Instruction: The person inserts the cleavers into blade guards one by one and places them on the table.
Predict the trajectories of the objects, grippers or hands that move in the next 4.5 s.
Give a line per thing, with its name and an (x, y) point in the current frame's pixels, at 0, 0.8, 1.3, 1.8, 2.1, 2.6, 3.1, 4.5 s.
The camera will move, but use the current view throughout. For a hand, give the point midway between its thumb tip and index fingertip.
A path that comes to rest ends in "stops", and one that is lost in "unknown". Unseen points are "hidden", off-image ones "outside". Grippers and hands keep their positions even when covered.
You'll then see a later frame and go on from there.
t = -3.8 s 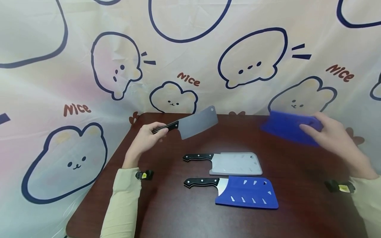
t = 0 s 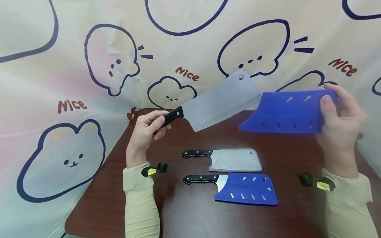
black-handled cleaver: (212, 104) (221, 127) (224, 132) (224, 131) (222, 130) (235, 129) (236, 129) (218, 134)
blue blade guard: (294, 112) (298, 117) (295, 121) (279, 123) (277, 124) (253, 127) (252, 127) (229, 134)
left hand: (163, 117) (175, 134) (181, 134) (181, 131) (180, 130) (196, 129) (198, 127) (188, 132)
right hand: (321, 91) (330, 90) (325, 91) (309, 94) (305, 95) (278, 104) (279, 104) (243, 129)

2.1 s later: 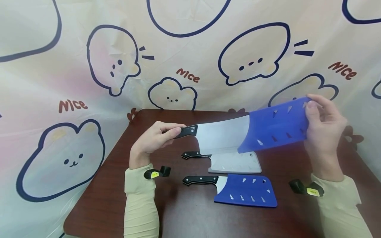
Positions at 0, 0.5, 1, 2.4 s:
black-handled cleaver: (223, 132) (235, 131) (236, 131) (218, 135)
blue blade guard: (277, 126) (253, 129) (253, 129) (229, 135)
left hand: (180, 131) (196, 130) (199, 128) (188, 133)
right hand: (305, 98) (278, 106) (280, 106) (243, 130)

